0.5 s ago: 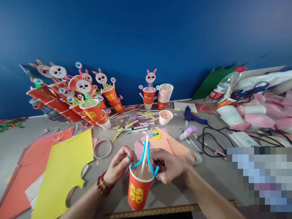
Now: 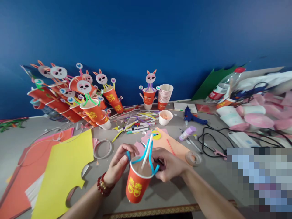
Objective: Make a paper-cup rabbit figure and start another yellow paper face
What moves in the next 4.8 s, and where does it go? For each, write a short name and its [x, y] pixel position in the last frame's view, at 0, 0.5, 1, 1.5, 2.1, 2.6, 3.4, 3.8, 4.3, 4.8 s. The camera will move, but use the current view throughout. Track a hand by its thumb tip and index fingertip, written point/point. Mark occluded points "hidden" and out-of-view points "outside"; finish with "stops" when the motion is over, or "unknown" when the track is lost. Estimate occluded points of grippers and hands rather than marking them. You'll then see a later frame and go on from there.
red paper cup with blue and white straws: [138, 180] [139, 156] [137, 157] [136, 158] [136, 159] [134, 159] [138, 157] [138, 156] [140, 155] [142, 161]
left hand: [126, 155]/[132, 152] [140, 164]/[142, 161] [136, 166]/[140, 167] [136, 167]/[140, 167] [137, 169]/[138, 168] [136, 166]/[134, 162] [130, 169]/[119, 152] [129, 163]/[133, 142] [138, 166]/[130, 146] [133, 166]/[131, 151]
right hand: [159, 172]/[159, 169] [151, 164]/[149, 163] [147, 166]/[142, 163] [144, 168]/[144, 166] [145, 168]/[142, 165] [139, 169]/[140, 145] [143, 168]/[141, 143] [143, 168]/[140, 140] [143, 162]/[145, 133] [148, 158]/[144, 134]

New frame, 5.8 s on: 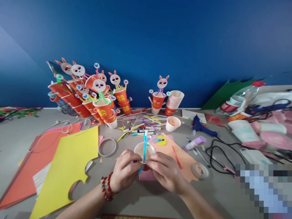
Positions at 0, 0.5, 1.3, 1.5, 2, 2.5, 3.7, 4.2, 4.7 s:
red paper cup with blue and white straws: [145, 158] [145, 158] [150, 162] [151, 163] [150, 163] [149, 160] stops
left hand: [138, 167]/[146, 167] [141, 165]/[139, 160] [141, 161]/[140, 151] [142, 162]/[141, 154] [141, 163]/[139, 162] [141, 167]/[142, 167] [141, 167]/[144, 169] [140, 165]/[142, 165] [141, 163]/[139, 162]

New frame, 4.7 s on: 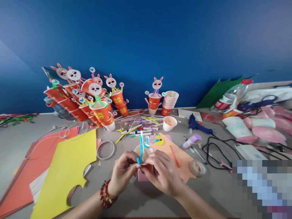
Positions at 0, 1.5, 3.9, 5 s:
red paper cup with blue and white straws: [145, 159] [144, 153] [144, 153] [141, 153]
blue hot glue gun: [198, 125] [195, 124] [178, 182] [170, 181]
right hand: [145, 167]/[145, 166] [195, 125]/[195, 120] [180, 187]/[183, 188] [170, 185]/[171, 183]

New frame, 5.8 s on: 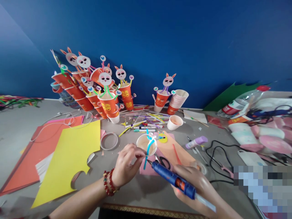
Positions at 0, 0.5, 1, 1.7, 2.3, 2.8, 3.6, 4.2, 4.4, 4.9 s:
blue hot glue gun: [174, 179] [180, 180] [214, 119] [201, 128] [204, 129] stops
left hand: [143, 156]/[146, 157] [140, 154]/[142, 156] [139, 153]/[140, 154] [139, 153]/[140, 155] [139, 153]/[139, 154] [140, 154]/[141, 157] [141, 160]/[146, 162] [143, 162]/[148, 162] stops
right hand: [175, 184]/[176, 182] [177, 183]/[175, 182] [212, 123]/[213, 120] [209, 131]/[207, 125] [151, 166]/[147, 162] [149, 159]/[146, 154] [151, 161]/[150, 159] stops

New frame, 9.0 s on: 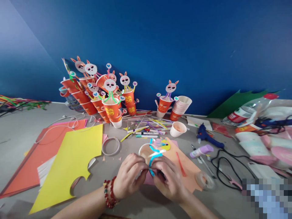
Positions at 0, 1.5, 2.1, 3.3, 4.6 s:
red paper cup with blue and white straws: [148, 158] [151, 161] [151, 161] [152, 167] [147, 168]
left hand: [144, 168]/[150, 169] [145, 171]/[151, 173] [146, 171]/[151, 174] [140, 161]/[138, 160] [135, 152]/[144, 147]
right hand: [154, 172]/[152, 172] [155, 175]/[153, 177] [155, 175]/[154, 178] [151, 170]/[156, 147] [142, 175]/[150, 152]

